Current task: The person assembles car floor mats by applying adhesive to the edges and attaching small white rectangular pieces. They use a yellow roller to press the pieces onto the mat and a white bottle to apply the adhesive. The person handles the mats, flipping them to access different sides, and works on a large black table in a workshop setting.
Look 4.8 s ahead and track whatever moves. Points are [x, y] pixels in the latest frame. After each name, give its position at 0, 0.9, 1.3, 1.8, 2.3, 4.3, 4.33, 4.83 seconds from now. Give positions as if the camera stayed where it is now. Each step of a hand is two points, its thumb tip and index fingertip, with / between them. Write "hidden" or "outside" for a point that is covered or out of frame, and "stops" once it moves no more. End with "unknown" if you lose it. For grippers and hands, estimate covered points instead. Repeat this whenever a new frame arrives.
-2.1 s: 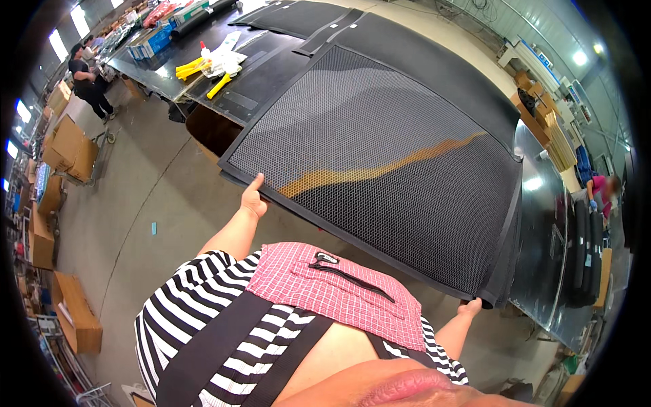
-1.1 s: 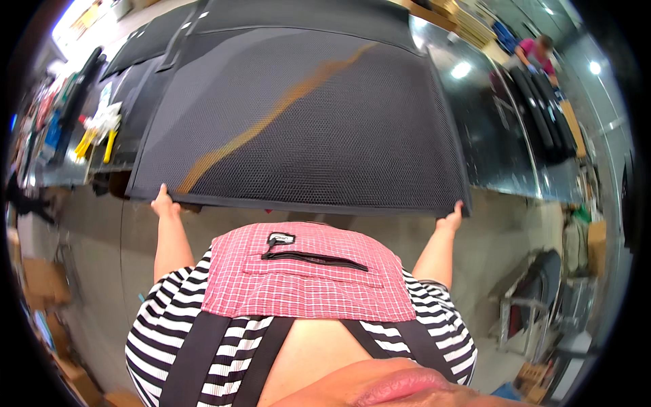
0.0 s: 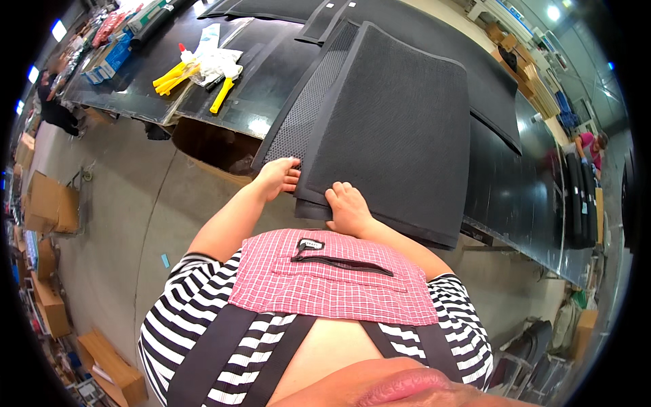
stack of black car floor mats: [381, 132] [381, 121] [384, 125] [383, 122] [396, 123] [387, 117] [385, 116] [376, 123]
left hand: [293, 158]/[301, 164] [315, 102]/[306, 83] [326, 101]/[319, 87] [301, 97]/[298, 93] [356, 71]/[349, 69] [340, 72]/[342, 63] [338, 74]/[340, 65] [326, 153]/[326, 135]
right hand: [329, 221]/[331, 196] [429, 209]/[456, 197] [437, 212]/[461, 205] [425, 213]/[448, 196] [463, 212]/[463, 206] [392, 201]/[402, 178] [392, 201]/[401, 178] [400, 196]/[408, 177]

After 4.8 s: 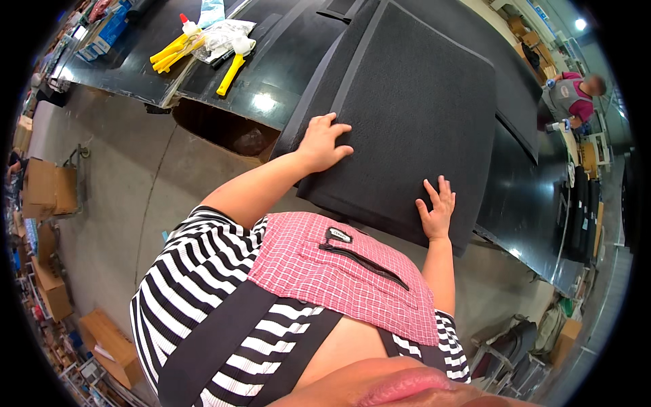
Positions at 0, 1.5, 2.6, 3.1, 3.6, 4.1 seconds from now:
stack of black car floor mats: [405, 124] [399, 115] [395, 102] stops
left hand: [346, 150]/[347, 129] [335, 40]/[333, 45] [369, 73]/[373, 59] [204, 92]/[205, 90] [218, 60]/[217, 59] [218, 62]/[218, 63]
right hand: [418, 200]/[429, 182] [358, 137]/[382, 111] [360, 145]/[380, 115] [362, 137]/[379, 112] [335, 107]/[348, 88] [257, 68]/[267, 55]

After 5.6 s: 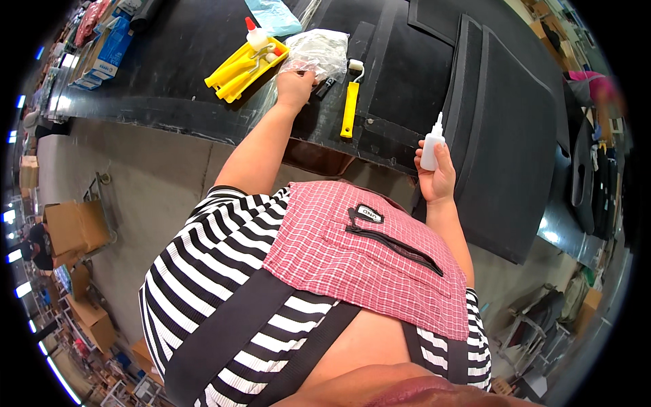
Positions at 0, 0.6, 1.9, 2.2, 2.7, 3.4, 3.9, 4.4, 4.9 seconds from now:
white glue bottle: [432, 148] [453, 171] [497, 113] [485, 111] [487, 105] [485, 105] [484, 106] stops
small white rectangular label: hidden [322, 99] [435, 136] [436, 147] stops
left hand: [313, 72]/[314, 71] [322, 104]/[314, 89] [434, 144]/[429, 142] [434, 154]/[430, 150] stops
right hand: [439, 145]/[433, 136] [464, 171]/[452, 162] [491, 105]/[487, 103] [474, 106]/[474, 104] [478, 99]/[474, 100] [477, 99]/[473, 100] [475, 101]/[472, 101] [476, 101]/[473, 102] [474, 106]/[471, 106]

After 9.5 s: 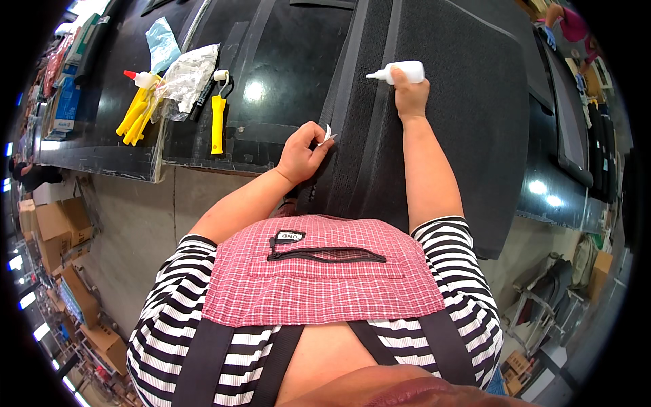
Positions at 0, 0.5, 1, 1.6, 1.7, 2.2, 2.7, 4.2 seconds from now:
white glue bottle: [402, 73] [464, 101] [467, 107] stops
yellow-handled roller: [218, 117] [218, 117] [218, 117] [218, 117] [218, 117] [218, 117] [218, 117] [343, 121]
small white rectangular label: [329, 133] [330, 134] [330, 112] [364, 100] [364, 92] [364, 76] stops
left hand: [330, 142]/[320, 142] [330, 141]/[321, 139] [323, 115]/[323, 115] [339, 117]/[344, 118] [342, 120]/[344, 119] [354, 102]/[357, 101] [359, 103]/[358, 98] [344, 158]/[346, 154]
right hand: [393, 67]/[393, 69] [468, 102]/[461, 98] [481, 115]/[461, 94] [371, 95]/[370, 98] [372, 87]/[373, 86] [368, 68]/[372, 69] [368, 69]/[372, 72] [350, 136]/[340, 126]

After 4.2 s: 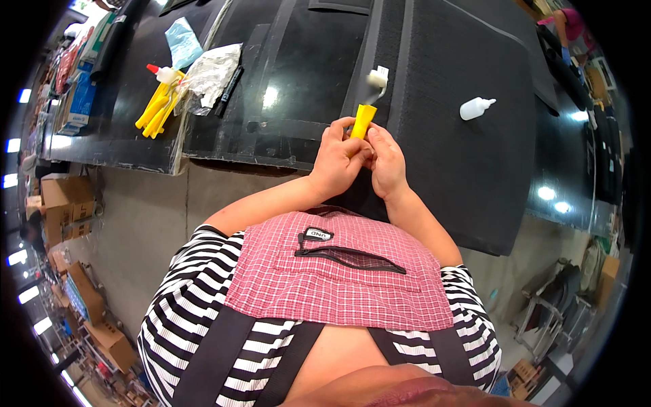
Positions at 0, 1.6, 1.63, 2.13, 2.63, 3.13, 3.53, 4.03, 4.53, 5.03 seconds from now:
yellow-handled roller: [363, 117] [388, 94] [388, 94] [385, 103] [386, 105] [382, 115] [383, 115] [384, 109] [386, 109] [392, 92]
right hand: [370, 131]/[360, 122] [389, 98]/[395, 83] [390, 97]/[395, 82] [387, 111]/[393, 94] [387, 113]/[393, 95] [383, 125]/[391, 105] [384, 124]/[392, 105] [389, 119]/[395, 100] [387, 118]/[393, 100] [394, 97]/[399, 80]

